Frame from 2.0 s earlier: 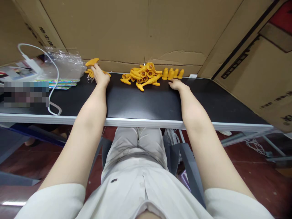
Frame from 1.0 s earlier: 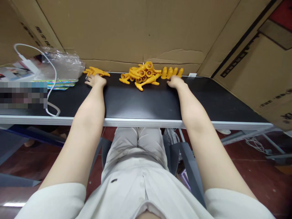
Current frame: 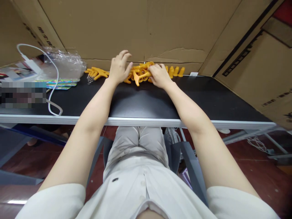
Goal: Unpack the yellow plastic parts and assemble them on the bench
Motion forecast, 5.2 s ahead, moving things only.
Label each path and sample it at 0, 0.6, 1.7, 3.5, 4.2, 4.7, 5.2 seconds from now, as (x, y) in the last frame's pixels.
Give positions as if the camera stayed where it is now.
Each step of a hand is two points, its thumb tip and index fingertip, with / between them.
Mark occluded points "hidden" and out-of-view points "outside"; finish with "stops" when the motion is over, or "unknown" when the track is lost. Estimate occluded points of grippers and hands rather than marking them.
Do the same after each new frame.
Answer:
yellow corkscrew T-handle: (137, 78) (135, 69) (139, 76) (102, 64) (99, 69) stops
yellow corkscrew sleeve: (149, 74) (147, 69) (148, 73) hidden (176, 74) stops
left hand: (135, 63)/(132, 56) (137, 73)/(138, 68) (140, 78)/(138, 80) (117, 69)/(108, 63) (112, 76)/(108, 69) (110, 75)/(108, 79) (125, 75)/(121, 89)

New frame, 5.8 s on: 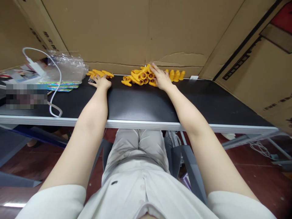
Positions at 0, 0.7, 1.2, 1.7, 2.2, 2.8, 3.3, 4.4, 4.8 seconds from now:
yellow corkscrew T-handle: hidden (155, 68) (132, 60) (129, 62) (132, 69) (137, 74) hidden (102, 62) (111, 75)
yellow corkscrew sleeve: (151, 75) (160, 64) (151, 55) (147, 64) (148, 66) (175, 59) (186, 79) (182, 77) (182, 76)
left hand: (112, 83)/(108, 76) (124, 66)/(115, 59) (140, 68)/(138, 58) (135, 68)/(135, 60) (134, 74)/(135, 68) (138, 79)/(138, 77) unknown
right hand: (149, 79)/(147, 66) (158, 66)/(157, 67) (142, 57)/(148, 58) (147, 57)/(151, 61) (156, 67)/(146, 65) (175, 65)/(175, 60) (185, 83)/(189, 80) (178, 84)/(178, 82) (178, 84)/(179, 82)

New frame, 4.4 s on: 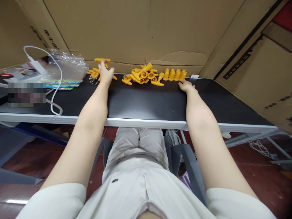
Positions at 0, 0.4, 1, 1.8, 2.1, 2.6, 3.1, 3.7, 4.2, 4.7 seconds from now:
yellow corkscrew T-handle: (103, 61) (111, 74) stops
yellow corkscrew T-handle: (157, 83) (157, 83) (157, 83) (156, 84) (159, 87) (168, 84) (166, 70) (139, 65) (132, 60) (133, 65)
yellow corkscrew sleeve: (161, 76) (161, 76) (161, 76) (161, 76) (159, 78) (161, 73) (174, 51) (155, 60) (149, 63) (150, 67)
left hand: (113, 69)/(109, 60) (115, 82)/(116, 76) (117, 79)/(113, 77) (111, 82)/(111, 75) (112, 82)/(112, 77) (112, 80)/(112, 78) (118, 66)/(115, 68) (141, 74)/(142, 64) (135, 66)/(137, 58) (135, 71)/(137, 64)
right hand: (179, 83)/(179, 81) (179, 83)/(179, 81) (178, 83)/(179, 81) (159, 85)/(153, 83) (158, 84)/(156, 82) (163, 79)/(165, 73) (155, 62)/(158, 55) (141, 56)/(145, 59) (148, 52)/(149, 65) (150, 70)/(147, 66)

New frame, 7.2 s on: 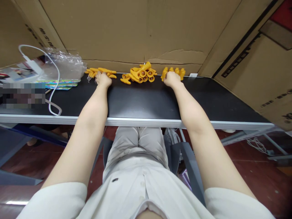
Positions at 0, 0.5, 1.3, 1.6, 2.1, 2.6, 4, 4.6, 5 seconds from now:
yellow corkscrew T-handle: hidden hidden (142, 53) (130, 60) (132, 71) (136, 80) (104, 69) (107, 71) (107, 71)
yellow corkscrew sleeve: hidden (149, 73) (153, 64) (144, 65) (144, 71) (146, 73) (171, 75) stops
left hand: (119, 70)/(105, 77) (118, 72)/(111, 74) (134, 72)/(134, 55) (134, 71)/(136, 60) (132, 75)/(134, 68) (139, 82)/(136, 81) (119, 77)/(113, 72) (120, 81)/(112, 72) (119, 73)/(110, 78)

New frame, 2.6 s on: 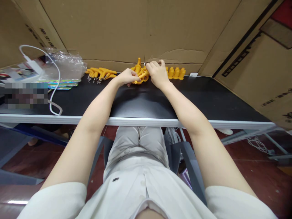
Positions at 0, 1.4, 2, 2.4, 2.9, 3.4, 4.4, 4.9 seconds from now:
yellow corkscrew T-handle: (136, 79) (105, 69) (107, 70) stops
yellow corkscrew sleeve: (146, 72) (171, 75) (171, 73) (171, 73) hidden hidden hidden hidden
yellow plastic corkscrew with sleeve: hidden (158, 78) (156, 76) (156, 76) (157, 70) (157, 64) (138, 69) (142, 70)
left hand: (140, 82)/(137, 81) (119, 77)/(113, 72) (120, 81)/(112, 71) (120, 73)/(110, 78) (116, 81)/(113, 79) (116, 78)/(114, 72) (132, 72)/(135, 66) (137, 72)/(138, 69)
right hand: (147, 67)/(143, 68) (170, 75)/(172, 75) (157, 76)/(158, 73) (155, 81)/(157, 77) (156, 74)/(157, 71) (157, 71)/(156, 65) (148, 74)/(142, 69) (149, 70)/(146, 69)

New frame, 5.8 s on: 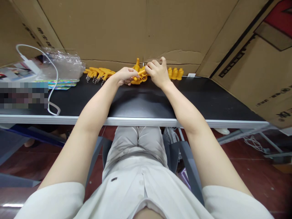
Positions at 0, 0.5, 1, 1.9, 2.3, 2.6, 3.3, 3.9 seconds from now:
left hand: (140, 76)/(136, 76) (136, 79)/(136, 75) (135, 80)/(134, 78) (140, 78)/(139, 75) (136, 79)/(137, 78) (135, 83)/(133, 82) (140, 80)/(142, 86) (139, 80)/(142, 86)
right hand: (148, 67)/(142, 71) (148, 74)/(144, 73) (146, 70)/(142, 74) (149, 72)/(145, 72) (149, 71)/(145, 74) (145, 70)/(141, 76) (146, 63)/(140, 69) (145, 69)/(138, 69)

